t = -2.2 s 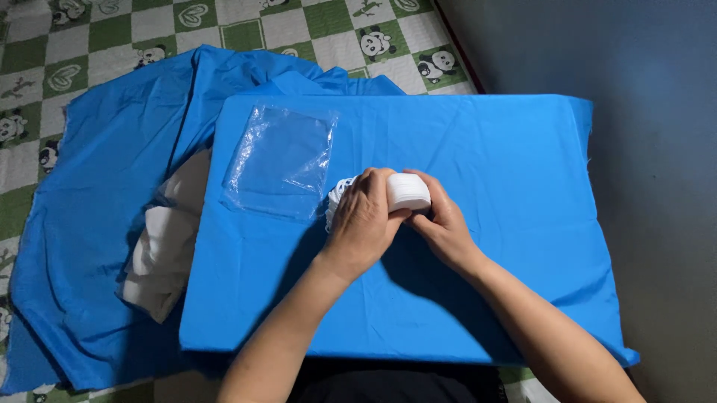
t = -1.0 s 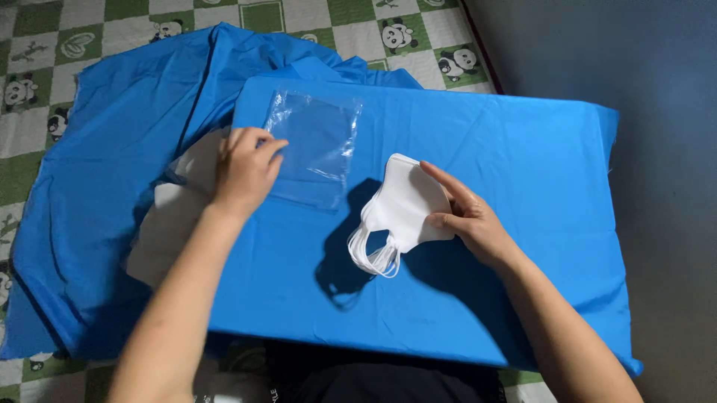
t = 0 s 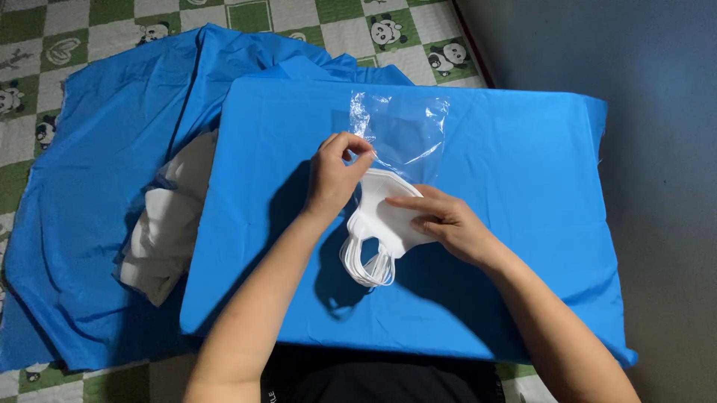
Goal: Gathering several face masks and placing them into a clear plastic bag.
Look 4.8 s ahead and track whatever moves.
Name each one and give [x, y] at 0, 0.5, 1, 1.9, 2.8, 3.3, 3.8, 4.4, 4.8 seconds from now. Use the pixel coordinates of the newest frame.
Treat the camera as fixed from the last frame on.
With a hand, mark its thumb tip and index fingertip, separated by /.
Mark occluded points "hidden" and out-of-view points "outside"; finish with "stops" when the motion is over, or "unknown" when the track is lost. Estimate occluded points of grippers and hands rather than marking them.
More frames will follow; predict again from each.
stack of white face masks: [384, 215] [381, 209] [378, 202] [371, 189] [375, 128] [367, 126] [365, 128] [370, 122] [368, 122]
small clear plastic bag: [398, 137] [394, 138] [392, 134] [376, 135] [365, 132] [355, 132] [358, 136] [364, 130] [363, 127]
left hand: [374, 157]/[369, 152] [374, 172]/[346, 145] [370, 183]/[369, 179] [356, 173]/[355, 178] [357, 187]/[365, 179] [364, 191]/[369, 177] [332, 173]/[324, 172] [362, 176]/[356, 154] [352, 168]/[342, 145]
right hand: [412, 226]/[391, 202] [407, 218]/[393, 194] [390, 250]/[388, 181] [398, 187]/[380, 163] [379, 150]/[369, 124] [364, 156]/[338, 123] [379, 166]/[360, 131] [395, 163]/[384, 131] [395, 165]/[388, 131]

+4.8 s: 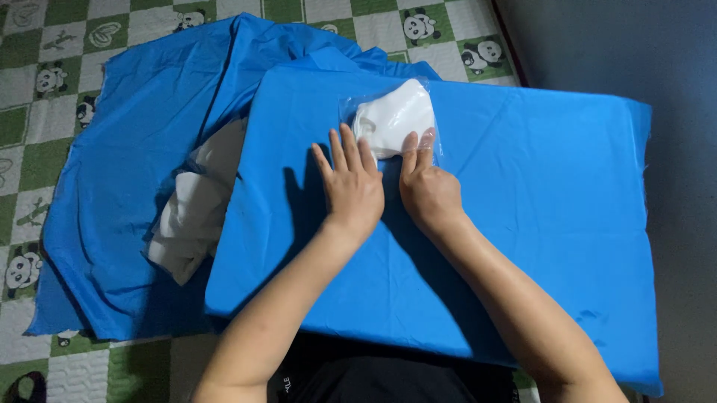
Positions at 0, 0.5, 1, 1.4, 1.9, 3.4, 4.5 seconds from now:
stack of white face masks: [394, 119] [398, 117] [402, 114] [394, 125] [394, 127] [383, 142] [185, 232]
small clear plastic bag: [391, 124] [390, 122] [394, 120] [390, 135] [391, 136] [383, 147] [185, 232]
left hand: [374, 165]/[366, 142] [407, 160]/[388, 119] [376, 149]/[375, 116] [365, 171]/[364, 140] [366, 163]/[372, 160] [358, 164]/[352, 152] [213, 284]/[191, 262]
right hand: [419, 165]/[414, 129] [410, 159]/[410, 133] [418, 144]/[413, 127] [372, 211]/[365, 186] [404, 211]/[388, 189] [434, 163]/[440, 142] [473, 179]/[466, 165]

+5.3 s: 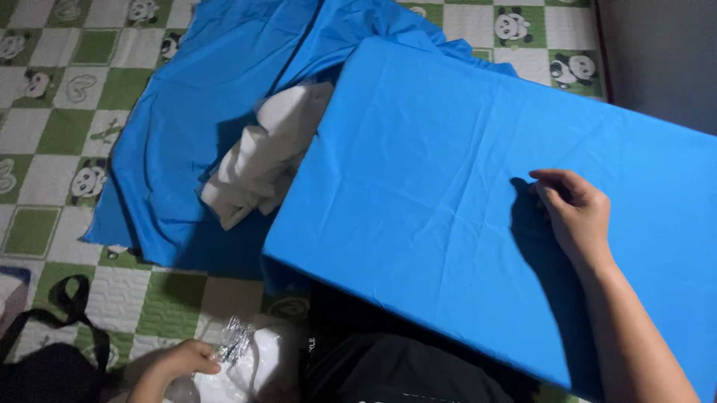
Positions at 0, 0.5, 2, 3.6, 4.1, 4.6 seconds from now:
crinkled clear bag of white masks: [247, 360] hidden [218, 376] [203, 309] [223, 219] [279, 215]
left hand: [218, 369]/[215, 368] [138, 353]/[149, 355] [94, 385]/[113, 371] [183, 322]/[174, 304] [178, 254]/[176, 210] [235, 223]/[255, 212]

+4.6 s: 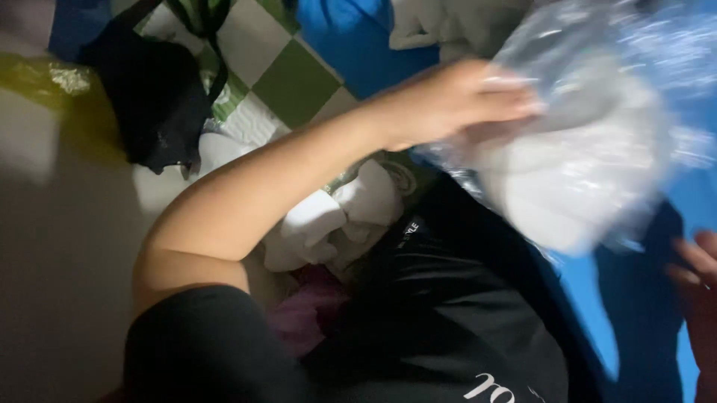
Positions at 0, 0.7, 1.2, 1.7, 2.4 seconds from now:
crinkled clear bag of white masks: [577, 146] [570, 163] [588, 158] outside outside
bunch of loose white face masks: [305, 227] [305, 227] [305, 227] [292, 225] [289, 230]
left hand: [526, 117]/[535, 117] [519, 144]/[535, 71] [338, 217]/[334, 168] [291, 244]/[308, 221] [268, 220]/[275, 201]
right hand: [673, 237]/[664, 197] [640, 256]/[691, 198] [563, 277]/[637, 218] outside outside

